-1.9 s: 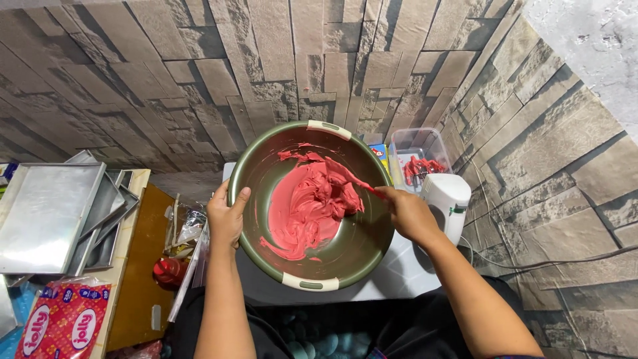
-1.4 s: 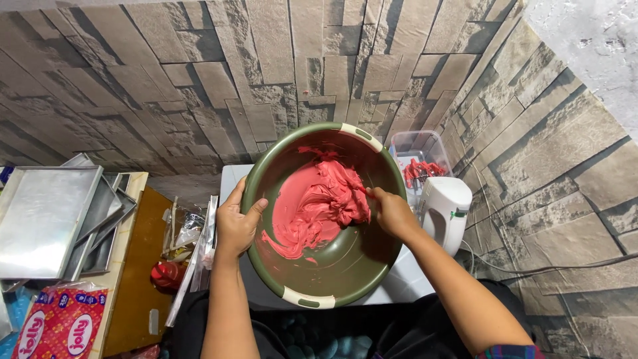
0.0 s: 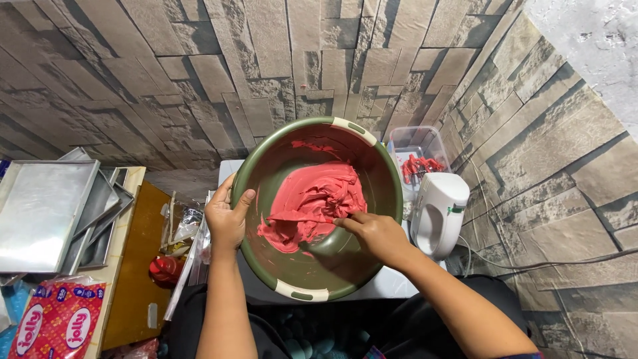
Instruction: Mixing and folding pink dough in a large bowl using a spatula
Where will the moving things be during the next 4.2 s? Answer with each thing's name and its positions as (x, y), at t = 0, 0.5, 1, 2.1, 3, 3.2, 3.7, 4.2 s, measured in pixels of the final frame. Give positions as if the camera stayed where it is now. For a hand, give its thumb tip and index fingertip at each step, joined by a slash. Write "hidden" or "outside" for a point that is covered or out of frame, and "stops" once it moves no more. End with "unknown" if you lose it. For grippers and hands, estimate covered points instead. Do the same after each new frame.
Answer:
large green plastic bowl: (316, 209) (310, 198) stops
dough-coated spatula: (311, 217) (312, 214) (365, 168) (301, 201) (307, 212) (303, 204) (303, 204) (355, 180)
pink dough: (313, 204) (308, 194) (304, 194) stops
left hand: (253, 190)/(237, 171) (247, 189)/(230, 169) (238, 188)/(228, 170) (242, 191)/(233, 171) (235, 188)/(226, 170) (235, 187)/(226, 170) (234, 187)/(224, 170) (240, 188)/(228, 169)
right hand: (350, 228)/(340, 227) (350, 230)/(336, 224) (394, 205)/(382, 187) (338, 220)/(324, 213) (344, 235)/(329, 225) (346, 226)/(331, 217) (347, 230)/(331, 220) (378, 209)/(368, 196)

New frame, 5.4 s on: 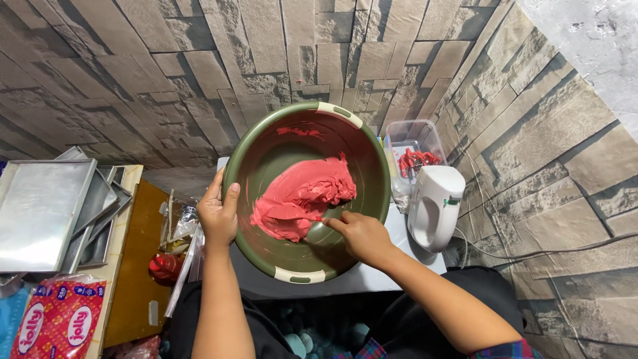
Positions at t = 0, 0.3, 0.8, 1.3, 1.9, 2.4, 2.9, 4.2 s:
dough-coated spatula: (302, 216) (303, 192) (298, 204) (295, 193) (296, 205) (356, 167) (341, 177) (310, 210)
right hand: (345, 228)/(331, 225) (350, 217)/(335, 211) (344, 228)/(326, 218) (339, 220)/(324, 211) (336, 225)/(319, 214) (385, 203)/(373, 183) (363, 199)/(354, 189) (351, 226)/(337, 223)

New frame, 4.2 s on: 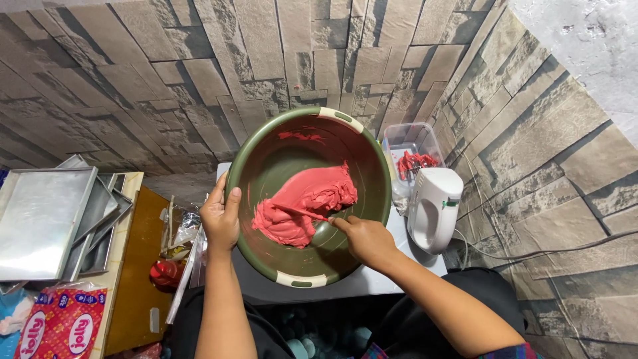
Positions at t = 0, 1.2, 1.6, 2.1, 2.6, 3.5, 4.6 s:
large green plastic bowl: (308, 197) (316, 201) (317, 201) (310, 198) (319, 201) (317, 201) (323, 208)
dough-coated spatula: (309, 213) (327, 164) (309, 178) (345, 179) (317, 173) (346, 175) (305, 212)
left hand: (234, 189)/(227, 172) (247, 191)/(240, 168) (246, 191)/(239, 168) (237, 187)/(229, 168) (247, 190)/(241, 167) (246, 189)/(239, 167) (251, 191)/(246, 168)
right hand: (351, 230)/(336, 226) (349, 196)/(341, 179) (340, 207)/(327, 194) (354, 212)/(352, 196) (337, 203)/(330, 186) (358, 208)/(356, 193) (344, 222)/(338, 224)

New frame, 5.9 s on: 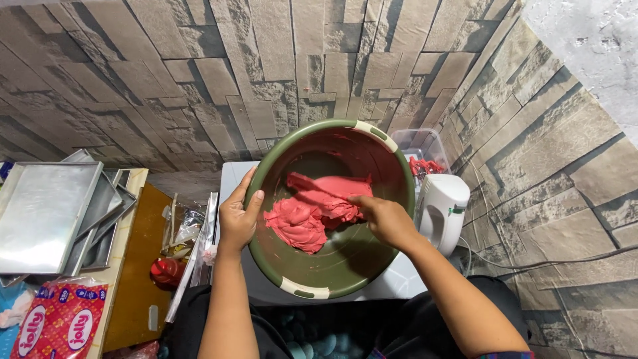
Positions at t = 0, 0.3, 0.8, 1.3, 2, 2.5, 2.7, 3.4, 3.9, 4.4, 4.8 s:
dough-coated spatula: (327, 191) (336, 177) (305, 221) (325, 194) (321, 210) (310, 212) (312, 221) (323, 198) (335, 190) (319, 213) (315, 199)
left hand: (259, 191)/(254, 168) (267, 193)/(262, 169) (260, 191)/(256, 168) (262, 191)/(258, 169) (261, 192)/(257, 170) (270, 195)/(268, 172) (269, 195)/(266, 172) (269, 195)/(266, 171) (265, 193)/(261, 171) (263, 193)/(259, 171) (268, 194)/(265, 172)
right hand: (364, 212)/(351, 205) (362, 203)/(353, 189) (346, 236)/(333, 229) (361, 213)/(346, 202) (365, 220)/(349, 218) (350, 220)/(335, 218) (352, 227)/(339, 227) (361, 216)/(348, 206) (372, 209)/(360, 201) (360, 223)/(345, 218) (350, 217)/(337, 209)

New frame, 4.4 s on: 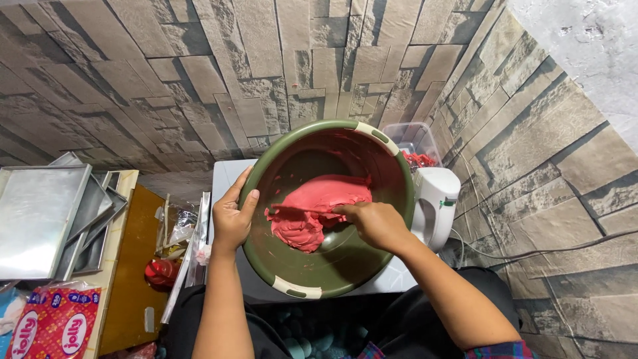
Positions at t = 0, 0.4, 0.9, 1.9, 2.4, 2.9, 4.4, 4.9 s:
dough-coated spatula: (312, 209) (308, 196) (317, 196) (309, 207) (309, 220) (314, 194) (331, 177) (334, 175)
right hand: (353, 218)/(338, 213) (343, 213)/(331, 204) (361, 211)/(344, 203) (349, 214)/(337, 212) (340, 228)/(332, 227) (349, 209)/(339, 202) (360, 196)/(348, 186) (366, 197)/(355, 187)

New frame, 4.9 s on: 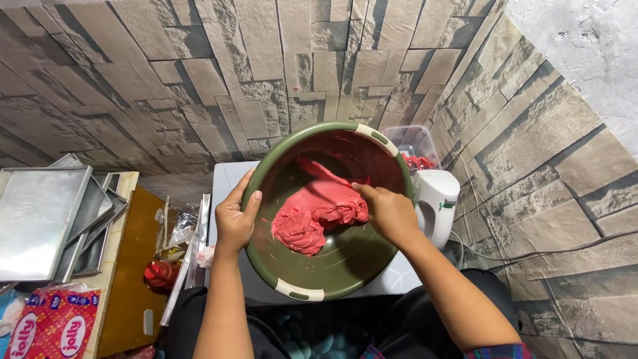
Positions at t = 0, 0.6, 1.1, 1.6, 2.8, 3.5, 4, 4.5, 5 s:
large green plastic bowl: (327, 211) (327, 212) (327, 211) (327, 210) (318, 228) (328, 232) stops
dough-coated spatula: (335, 177) (318, 196) (318, 206) (335, 186) (350, 187) (310, 223) (337, 182) (303, 217) (319, 188)
pink dough: (315, 212) (316, 211) (316, 211) (316, 211) (333, 234) (342, 235) stops
left hand: (256, 192)/(252, 170) (256, 192)/(252, 170) (256, 192)/(251, 170) (256, 191)/(250, 170) (237, 205)/(227, 211) (239, 202)/(239, 221) (242, 190)/(249, 197) stops
right hand: (367, 199)/(355, 190) (356, 210)/(344, 205) (354, 215)/(343, 211) (366, 200)/(356, 194) (376, 216)/(368, 198) (352, 231)/(333, 225) (371, 213)/(355, 193) (353, 227)/(329, 220) (359, 215)/(338, 197)

